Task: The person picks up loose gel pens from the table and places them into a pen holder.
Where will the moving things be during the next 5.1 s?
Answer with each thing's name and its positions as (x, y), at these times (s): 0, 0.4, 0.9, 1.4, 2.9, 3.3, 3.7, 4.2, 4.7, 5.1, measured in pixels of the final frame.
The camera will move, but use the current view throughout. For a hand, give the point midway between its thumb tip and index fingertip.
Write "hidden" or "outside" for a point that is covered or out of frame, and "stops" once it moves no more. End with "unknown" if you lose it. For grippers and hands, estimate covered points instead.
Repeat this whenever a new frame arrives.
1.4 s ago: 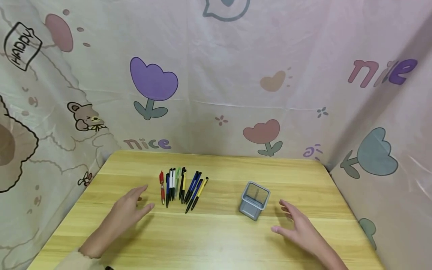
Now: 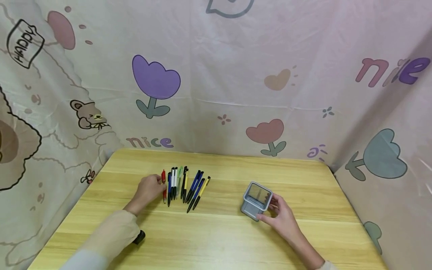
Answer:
gray mesh pen holder: (257, 201) (255, 201) (251, 201) (245, 200) (234, 201) (232, 202) (229, 203) (228, 204) stops
red gel pen: (164, 186) (164, 186) (163, 187) (163, 186) (202, 176) (212, 177) (223, 176) (232, 182) (234, 190) (235, 192)
left hand: (157, 188) (158, 186) (159, 189) (160, 188) (199, 172) (211, 174) (222, 173) (231, 182) (232, 193) (232, 194)
right hand: (260, 207) (259, 207) (254, 207) (247, 207) (237, 206) (234, 207) (231, 207) stops

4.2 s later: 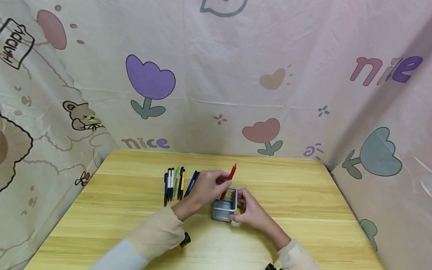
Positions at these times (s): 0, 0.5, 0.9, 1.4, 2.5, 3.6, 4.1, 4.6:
red gel pen: (228, 182) (231, 190) (232, 192) (231, 194) (228, 197) stops
left hand: (227, 182) (229, 193) (229, 195) (227, 198) (217, 180) (168, 170) (160, 181) (159, 185)

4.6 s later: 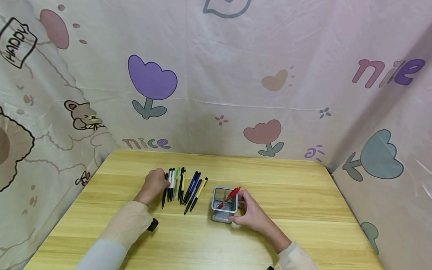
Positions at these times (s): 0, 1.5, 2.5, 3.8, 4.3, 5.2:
blue gel pen: (165, 191) (175, 175) (215, 180) (233, 194) stops
left hand: (159, 186) (175, 169) (217, 172) (231, 197) stops

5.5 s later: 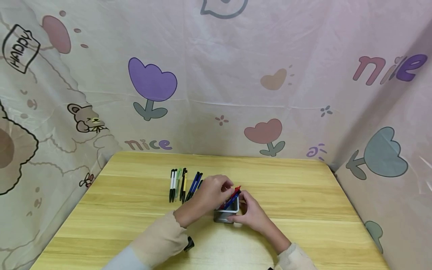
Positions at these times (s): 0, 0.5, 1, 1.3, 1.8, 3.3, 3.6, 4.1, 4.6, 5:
white gel pen with black grip: (171, 185) (171, 185) (171, 185) (171, 185) (172, 186) (169, 181) (172, 177) (180, 170) (190, 167) (201, 167)
left hand: (229, 190) (211, 172) (186, 165) (175, 168) (167, 176) (165, 177) (169, 171) (177, 168) (187, 165) (197, 166)

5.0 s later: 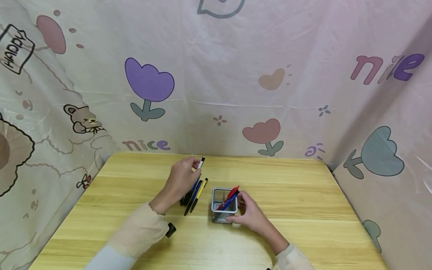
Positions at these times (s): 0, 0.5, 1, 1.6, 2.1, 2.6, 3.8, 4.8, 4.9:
white gel pen with black grip: (197, 170) (208, 174) (221, 179) (228, 185) (234, 195) (234, 199) (233, 200) stops
left hand: (195, 166) (209, 169) (222, 176) (230, 182) (234, 194) (234, 201) (230, 200) (192, 169) (188, 168)

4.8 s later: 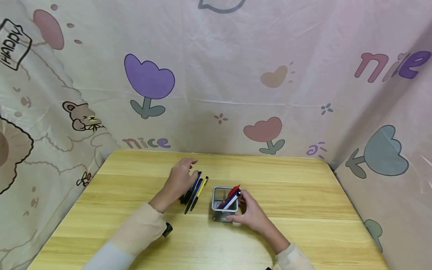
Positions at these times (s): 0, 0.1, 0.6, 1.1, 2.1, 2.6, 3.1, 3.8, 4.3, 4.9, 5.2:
white gel pen with black grip: (172, 187) (172, 187) (172, 187) (173, 184) (166, 186) (174, 179) (183, 179) (207, 186) (221, 191) (234, 203) (236, 202)
left hand: (193, 167) (189, 167) (174, 169) (169, 174) (165, 178) (172, 171) (187, 169) (209, 175) (224, 180) (237, 192) (237, 197)

